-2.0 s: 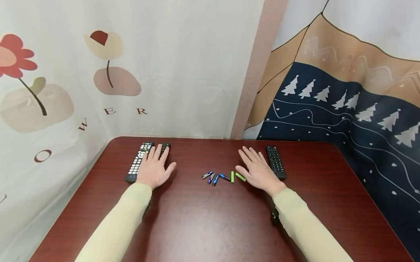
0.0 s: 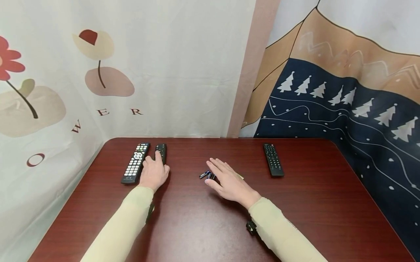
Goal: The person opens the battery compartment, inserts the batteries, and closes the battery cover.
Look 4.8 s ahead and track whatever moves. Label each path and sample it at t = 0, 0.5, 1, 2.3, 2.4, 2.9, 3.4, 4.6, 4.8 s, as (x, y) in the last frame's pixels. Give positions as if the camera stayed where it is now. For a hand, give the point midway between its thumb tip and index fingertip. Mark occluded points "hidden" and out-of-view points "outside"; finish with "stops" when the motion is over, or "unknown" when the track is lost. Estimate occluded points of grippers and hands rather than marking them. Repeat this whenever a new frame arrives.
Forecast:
long black remote control: (160, 154) (167, 153) (174, 151) (187, 153) (188, 153) (190, 154) (188, 157) (183, 160) (183, 160)
black battery cover: hidden hidden hidden hidden hidden (199, 171) (196, 172) (192, 176) (192, 175)
left hand: (153, 158) (158, 157) (166, 154) (180, 151) (181, 151) (184, 152) (181, 150) (172, 143) (172, 143)

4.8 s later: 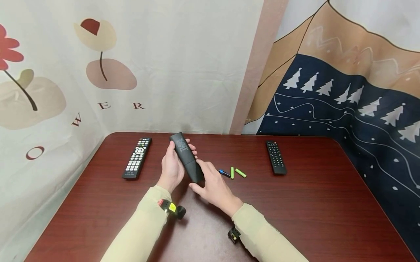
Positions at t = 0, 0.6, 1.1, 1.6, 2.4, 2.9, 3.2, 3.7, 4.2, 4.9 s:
black battery cover: (195, 172) (196, 172) (195, 172) (195, 171) (195, 171) (195, 171) (195, 171) (195, 170) (199, 168) (212, 165)
right hand: (187, 173) (187, 172) (187, 174) (188, 176) (188, 176) (187, 174) (188, 173) (190, 171) (195, 169) (208, 166)

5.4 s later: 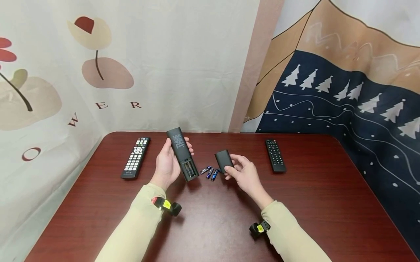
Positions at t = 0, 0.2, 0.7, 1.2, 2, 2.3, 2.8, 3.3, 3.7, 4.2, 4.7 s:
black battery cover: (224, 162) (230, 160) (244, 160) (255, 162) stops
right hand: (221, 163) (226, 161) (240, 161) (248, 162) (253, 165) (253, 165) (254, 167) (251, 166) (243, 166) (236, 169) (232, 171)

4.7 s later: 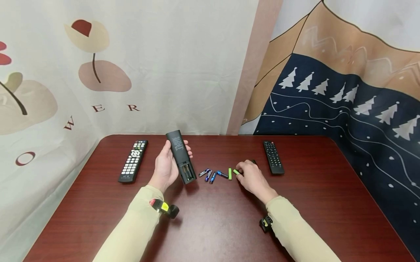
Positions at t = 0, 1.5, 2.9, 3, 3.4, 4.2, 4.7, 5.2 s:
long black remote control: (181, 156) (183, 157) (190, 158) (191, 158) stops
green battery: (237, 172) (238, 169) (230, 167) (229, 166) (225, 167) (216, 169) (211, 171) (205, 174)
left hand: (171, 139) (174, 140) (182, 141) (183, 141) (183, 141) (184, 142) stops
right hand: (230, 173) (231, 168) (224, 165) (224, 166) (220, 166) (210, 168) (205, 169) (199, 171)

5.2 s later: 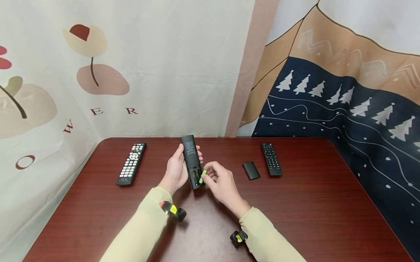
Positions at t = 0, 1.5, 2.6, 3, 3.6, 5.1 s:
green battery: (203, 176) (196, 176) stops
right hand: (197, 174) (188, 175) (191, 175) (197, 174) (207, 172) (219, 174)

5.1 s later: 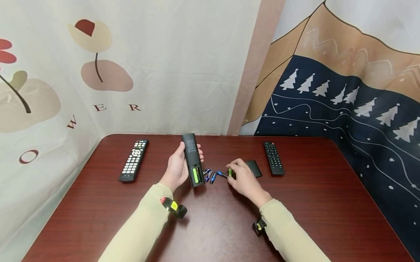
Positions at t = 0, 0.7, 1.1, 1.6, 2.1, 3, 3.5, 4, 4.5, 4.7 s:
green battery: (230, 173) (230, 175) (230, 175) (231, 175) (230, 174) (225, 175) (224, 175) (221, 175) (219, 176) (218, 176)
right hand: (222, 173) (222, 175) (222, 175) (223, 176) (222, 175) (218, 175) (217, 175) (214, 175) (212, 175) (211, 176)

